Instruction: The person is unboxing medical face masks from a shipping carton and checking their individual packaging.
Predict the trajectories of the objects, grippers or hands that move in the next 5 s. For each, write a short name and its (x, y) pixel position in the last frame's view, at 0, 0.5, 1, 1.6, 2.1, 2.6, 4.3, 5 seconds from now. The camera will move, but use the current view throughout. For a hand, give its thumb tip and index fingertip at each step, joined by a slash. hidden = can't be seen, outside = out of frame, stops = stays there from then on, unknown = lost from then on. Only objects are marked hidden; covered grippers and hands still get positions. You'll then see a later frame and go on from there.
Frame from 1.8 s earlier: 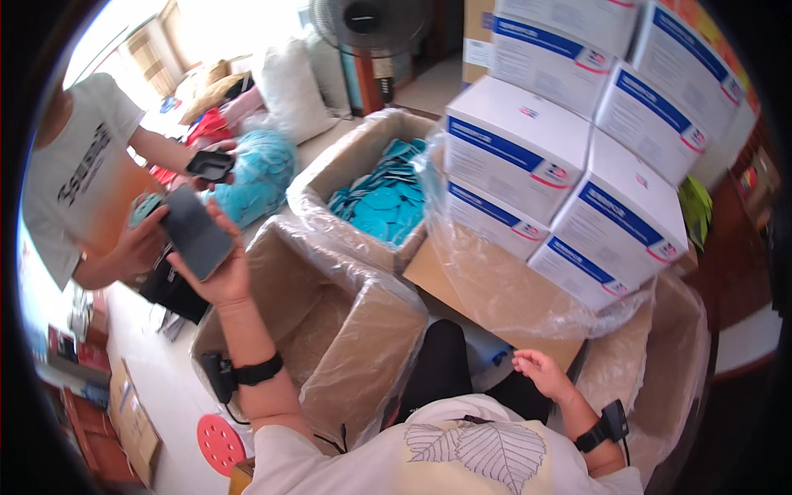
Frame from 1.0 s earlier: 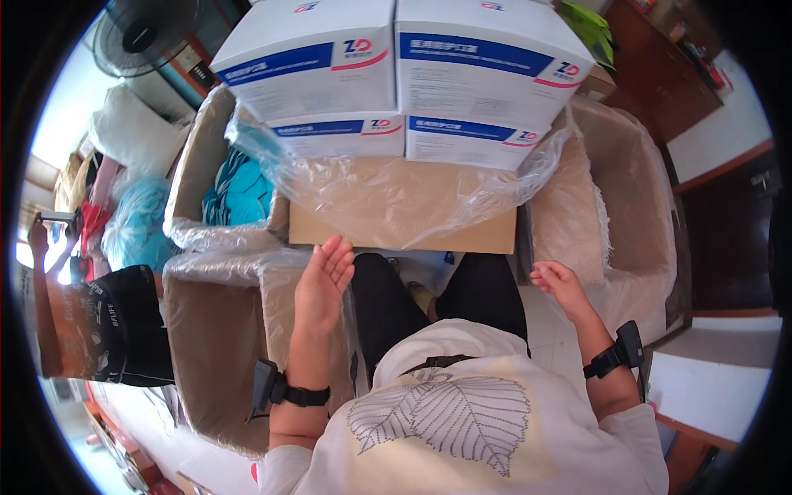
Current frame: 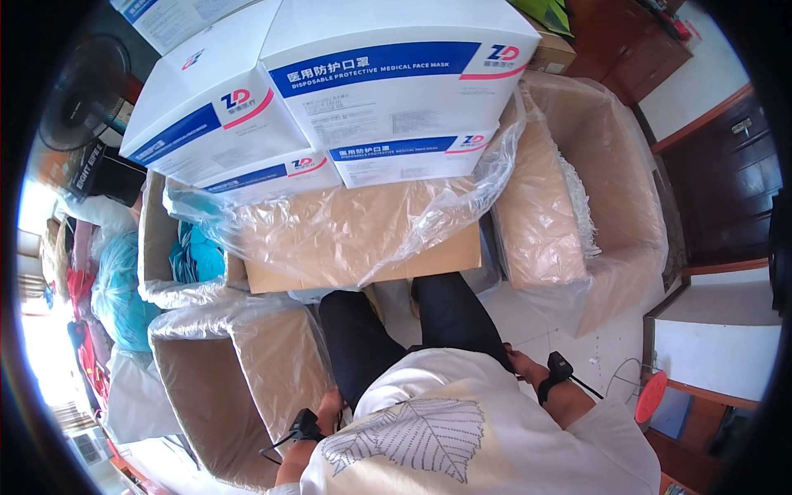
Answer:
left hand: (343, 382)/(347, 387) (357, 375)/(353, 375) (342, 359)/(339, 360) (346, 356)/(346, 358) (347, 354)/(345, 359) (314, 339)/(316, 350) (290, 224)/(308, 224) (294, 236)/(314, 242)
right hand: (501, 351)/(505, 353) (493, 352)/(497, 341) (489, 351)/(481, 333) (482, 312)/(486, 317) (476, 295)/(481, 301) (492, 318)/(482, 325) (445, 204)/(445, 217) (467, 225)/(465, 220)

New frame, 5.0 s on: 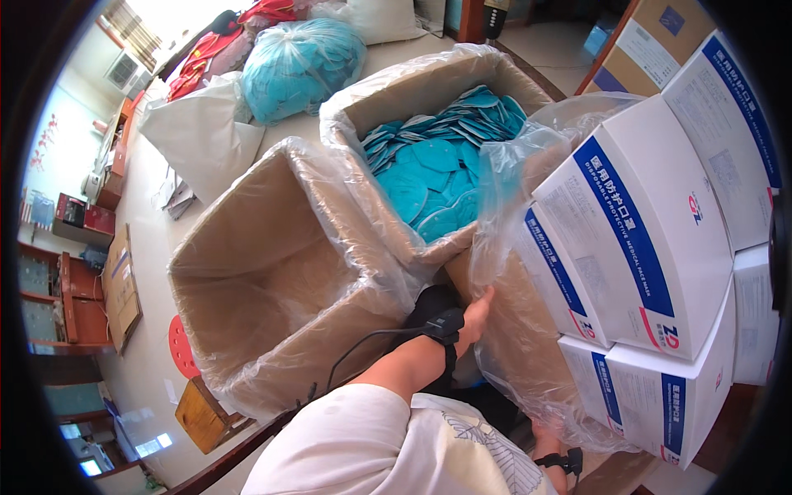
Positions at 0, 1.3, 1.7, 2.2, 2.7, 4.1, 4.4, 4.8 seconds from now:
white and blue face mask box: (674, 390) (674, 390) (690, 387) (682, 374) (683, 375) (679, 375) (683, 369) (677, 388)
brown carton with plastic-covered flap: (520, 346) (569, 412) stops
left hand: (493, 286)/(487, 295) (529, 349)/(532, 341) (694, 366)/(700, 356) (680, 351)/(698, 324) (686, 348)/(695, 318) (666, 382)/(702, 341) (631, 396)/(659, 342) outside/(656, 480)
right hand: (542, 411)/(544, 404) (612, 437)/(605, 433) (688, 445)/(697, 432) (697, 431)/(711, 407) (683, 437)/(703, 409) (715, 413)/(715, 404) (728, 396)/(715, 376) (713, 445)/(707, 416)

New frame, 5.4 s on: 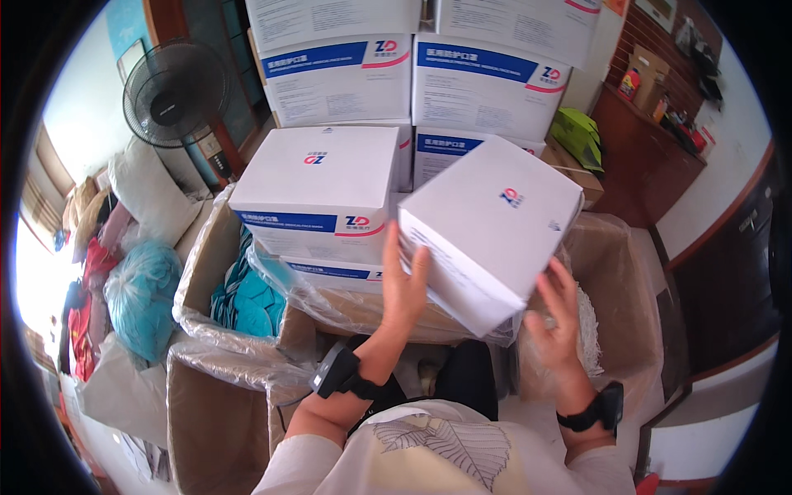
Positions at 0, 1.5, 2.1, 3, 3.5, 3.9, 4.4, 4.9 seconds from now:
white and blue face mask box: (488, 233) (500, 223) (504, 213) (501, 219) (502, 223) (491, 226) (495, 221) (495, 220)
left hand: (432, 253)/(397, 224) (467, 246)/(465, 235) (487, 221)/(482, 200) (388, 198)/(359, 163) (399, 206)/(371, 160) (375, 216)/(348, 180) (404, 212)/(371, 162) (392, 216)/(355, 179)
right hand: (529, 315)/(539, 278) (557, 193)/(553, 168) (539, 220)/(547, 185) (586, 186)/(583, 172) (550, 216)/(552, 183) (601, 200)/(594, 188) (589, 207)/(584, 156) (604, 234)/(588, 187)

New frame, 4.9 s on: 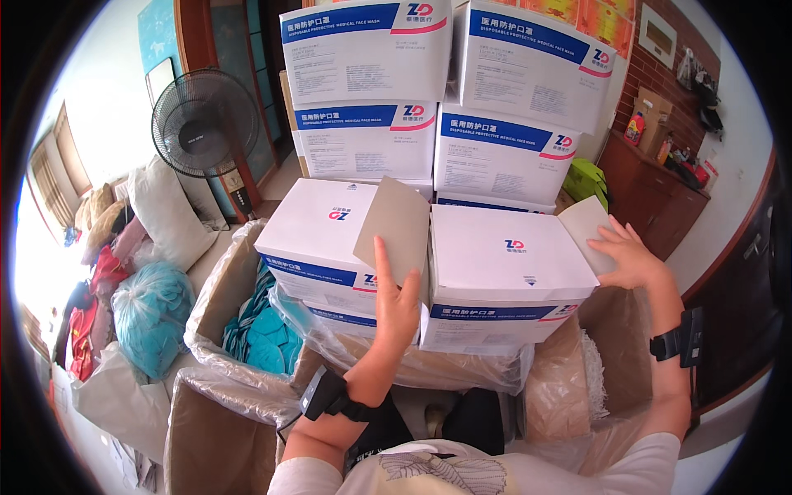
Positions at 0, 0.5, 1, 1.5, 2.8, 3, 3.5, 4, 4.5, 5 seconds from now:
white and blue mask packets: (551, 265) (551, 265) (551, 265) (548, 260) (583, 248) (583, 298) (407, 410) (381, 434) (388, 453) (356, 408)
left hand: (412, 273)/(379, 237) (411, 267)/(384, 235) (418, 281)/(388, 245) (473, 323)/(483, 294) (508, 310)/(510, 237) (500, 302)/(489, 247) (406, 389)/(408, 381) (407, 411)/(402, 409) (404, 416)/(408, 426) (340, 367)/(344, 368)
right hand: (606, 286)/(592, 242) (599, 176)/(595, 191) (549, 147)/(570, 150) (546, 259)/(565, 256) (603, 246)/(593, 228) (613, 310)/(605, 274) (449, 397)/(444, 369) (422, 412)/(430, 410) (416, 431)/(426, 424) (438, 448)/(440, 435)

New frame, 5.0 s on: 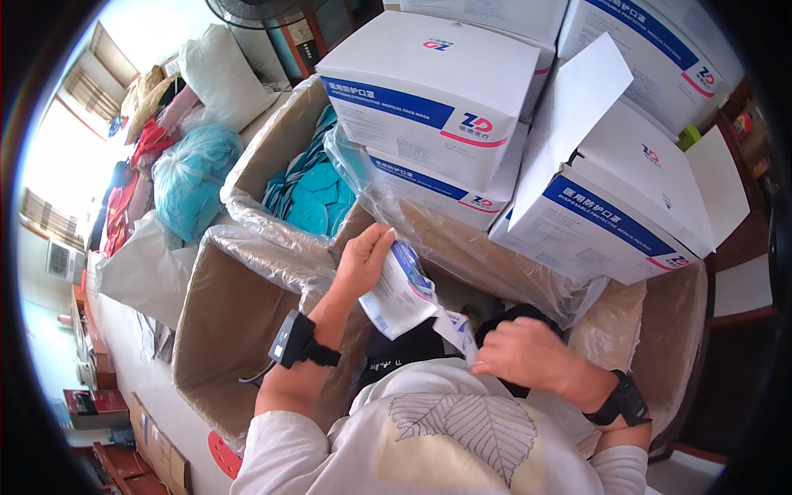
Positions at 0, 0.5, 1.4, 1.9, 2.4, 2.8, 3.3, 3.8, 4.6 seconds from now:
white and blue mask packets: (402, 295) (425, 295) (432, 311) (435, 297) (439, 302) (441, 300) (446, 299) (429, 298) (432, 304)
teal face masks with white straps: hidden hidden hidden hidden hidden hidden (457, 261) (489, 339) (489, 343)
left hand: (392, 237)/(396, 240) (423, 266)/(426, 259) (455, 278)/(454, 269) (405, 270)/(414, 264) (411, 274)/(422, 269) (421, 271)/(428, 261) (406, 257)/(413, 253) (410, 274)/(418, 268) (428, 298)/(435, 291)
right hand: (482, 372)/(490, 356) (456, 303)/(457, 292) (463, 310)/(465, 299) (453, 315)/(450, 295) (460, 305)/(458, 298) (453, 315)/(456, 298) (493, 267)/(482, 258) (483, 284)/(479, 277) (481, 289)/(487, 289)

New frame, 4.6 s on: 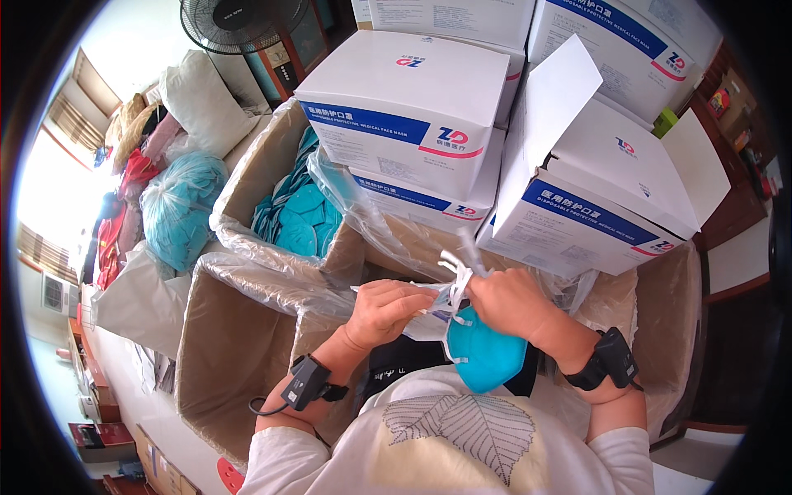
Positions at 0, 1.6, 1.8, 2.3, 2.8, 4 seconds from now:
white and blue mask packets: (427, 314) (300, 307) (229, 331) hidden hidden hidden
teal face masks with white straps: (486, 346) (559, 225) (535, 244) (472, 302) (453, 301) (435, 336)
left hand: (423, 308)/(428, 301) (248, 280)/(254, 276) (188, 342)/(183, 342) (425, 269)/(438, 248) (425, 295)/(427, 280) (447, 276)/(436, 290)
right hand: (473, 296)/(479, 295) (580, 265)/(581, 246) (562, 265)/(560, 265) (501, 290)/(493, 285) (497, 290)/(478, 291) (435, 329)/(445, 325)

